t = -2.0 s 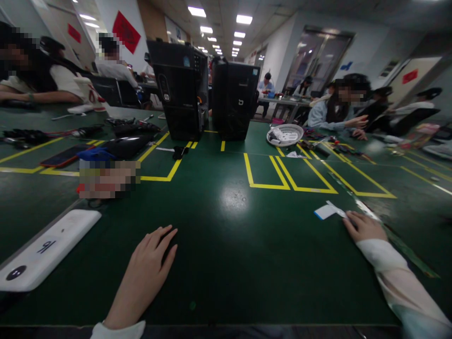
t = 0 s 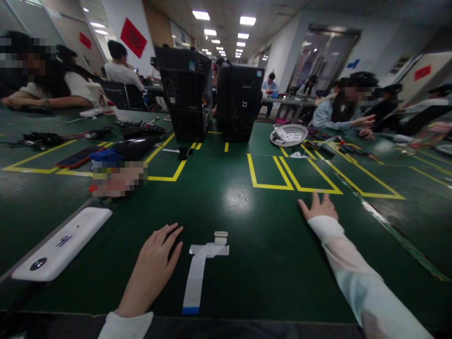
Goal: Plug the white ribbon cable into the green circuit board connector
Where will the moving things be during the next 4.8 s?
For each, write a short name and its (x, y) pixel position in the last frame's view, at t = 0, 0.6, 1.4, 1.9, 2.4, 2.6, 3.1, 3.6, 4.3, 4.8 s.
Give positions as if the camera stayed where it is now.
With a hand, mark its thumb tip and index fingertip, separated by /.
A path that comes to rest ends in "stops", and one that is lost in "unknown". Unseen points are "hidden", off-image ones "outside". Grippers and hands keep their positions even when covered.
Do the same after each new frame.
long green circuit board: (375, 213) (375, 213) (348, 207) (325, 201) (262, 205) (242, 207) (214, 208) stops
left hand: (181, 245)/(181, 228) (182, 245)/(181, 229) (182, 245)/(182, 229) (182, 245)/(182, 228) (181, 245)/(181, 228) (181, 245)/(181, 228) (182, 245)/(181, 228) (179, 243)/(181, 228) (187, 249)/(191, 226) (218, 261)/(230, 243)
right hand: (300, 200)/(313, 194) (383, 223)/(397, 236) (404, 240)/(421, 241) (373, 225)/(375, 219) (306, 217)/(302, 203) (285, 218)/(283, 206) (256, 227)/(256, 209) (254, 220)/(248, 210) (254, 224)/(245, 214) (253, 224)/(246, 214)

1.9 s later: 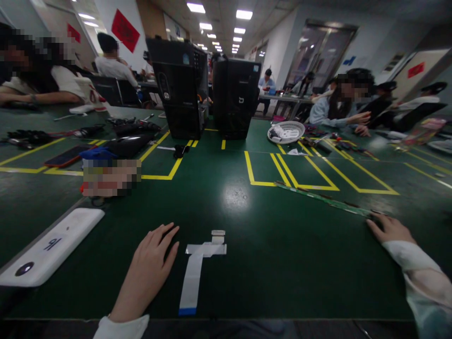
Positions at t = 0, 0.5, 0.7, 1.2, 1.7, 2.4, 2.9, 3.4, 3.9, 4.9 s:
white ribbon cable: (195, 262) (195, 262) (195, 262) (195, 262) (195, 262) (195, 262) (199, 261) (215, 246) (218, 246) (220, 243)
long green circuit board: (322, 198) (260, 203) (239, 205) (211, 207) (209, 206) (211, 207) stops
left hand: (178, 245)/(178, 227) (178, 244)/(178, 227) (178, 244)/(178, 227) (178, 244)/(178, 227) (176, 242)/(178, 227) (184, 249)/(187, 225) (216, 260)/(228, 241) (238, 240)/(241, 234) (241, 250)/(241, 228) (239, 242)/(241, 224)
right hand: (369, 221)/(370, 215) (303, 214)/(300, 200) (283, 215)/(281, 203) (254, 224)/(254, 207) (252, 218)/(245, 208) (252, 221)/(243, 212) (251, 222)/(243, 212) (251, 222)/(242, 213) (252, 224)/(243, 215) (253, 226)/(242, 216)

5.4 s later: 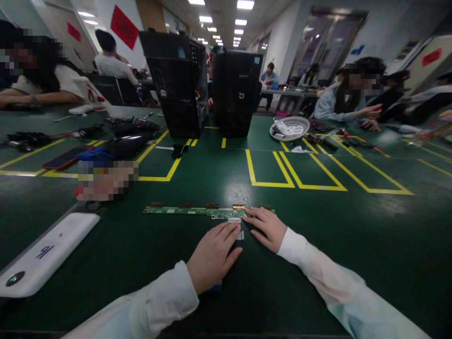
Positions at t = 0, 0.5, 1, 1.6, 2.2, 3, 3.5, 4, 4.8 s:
white ribbon cable: (218, 248) (216, 248) (216, 248) (217, 247) (267, 255) (347, 252) (347, 229) (347, 210) (330, 214)
long green circuit board: (209, 211) (209, 212) (210, 212) (210, 213) (254, 219) (355, 228) (365, 219) (375, 210) (381, 215)
left hand: (240, 250)/(242, 228) (198, 239)/(202, 222) (166, 258)/(168, 239) (172, 248)/(172, 230) stops
right hand: (253, 230)/(243, 219) (254, 230)/(243, 218) (253, 229)/(243, 218) (237, 252)/(228, 229) (288, 259)/(276, 237) (378, 281)/(367, 255) unknown

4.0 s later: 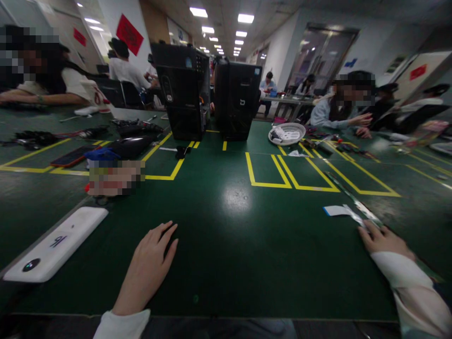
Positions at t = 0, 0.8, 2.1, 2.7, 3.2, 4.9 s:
white ribbon cable: (340, 210) (324, 214) (190, 263) stops
right hand: (359, 223)/(365, 221) (343, 225)/(340, 217) (223, 265)/(210, 243) (322, 201)/(341, 198) (356, 215)/(373, 220) unknown

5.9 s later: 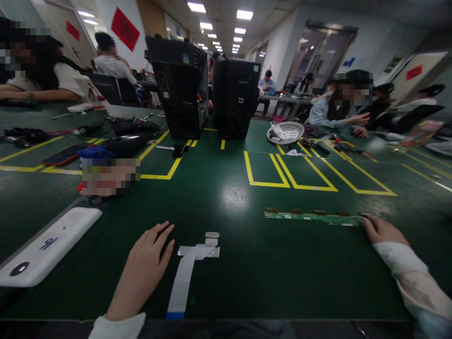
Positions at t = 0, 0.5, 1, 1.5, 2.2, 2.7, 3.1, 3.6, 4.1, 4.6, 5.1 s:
white ribbon cable: (186, 264) (186, 264) (186, 264) (186, 264) (186, 264) (205, 250) (212, 245) stops
long green circuit board: (318, 218) (243, 212) (213, 211) (209, 210) stops
left hand: (173, 243)/(172, 226) (174, 243)/(172, 226) (174, 243)/(172, 226) (174, 243)/(172, 226) (182, 249)/(187, 230) (220, 260)/(228, 238) (232, 241)/(234, 232) (237, 249)/(238, 229) (243, 255)/(236, 228) stops
right hand: (362, 217)/(364, 217) (295, 223)/(293, 208) (272, 236)/(266, 220) (251, 236)/(244, 219) (245, 232)/(239, 215) stops

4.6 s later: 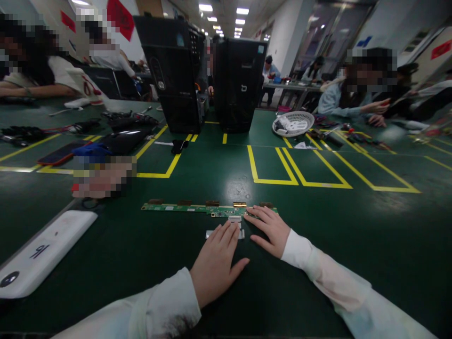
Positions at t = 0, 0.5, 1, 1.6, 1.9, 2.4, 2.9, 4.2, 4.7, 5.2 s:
white ribbon cable: (216, 247) (216, 247) (218, 244) (216, 245) (216, 245) (218, 246) (292, 254) (361, 207) (359, 213) (305, 200)
long green circuit board: (210, 208) (209, 209) (209, 210) (209, 210) (209, 211) (211, 211) (284, 219) (390, 208) stops
left hand: (248, 259)/(242, 229) (250, 259)/(243, 229) (244, 249)/(242, 225) (170, 252)/(168, 233) (173, 249)/(171, 230) stops
right hand: (252, 237)/(244, 216) (252, 237)/(244, 217) (252, 236)/(244, 216) (251, 233)/(244, 215) (248, 236)/(241, 216) (238, 245)/(231, 224) (315, 257)/(302, 237) (381, 219)/(389, 219) (376, 223)/(382, 220) (324, 210)/(323, 199)

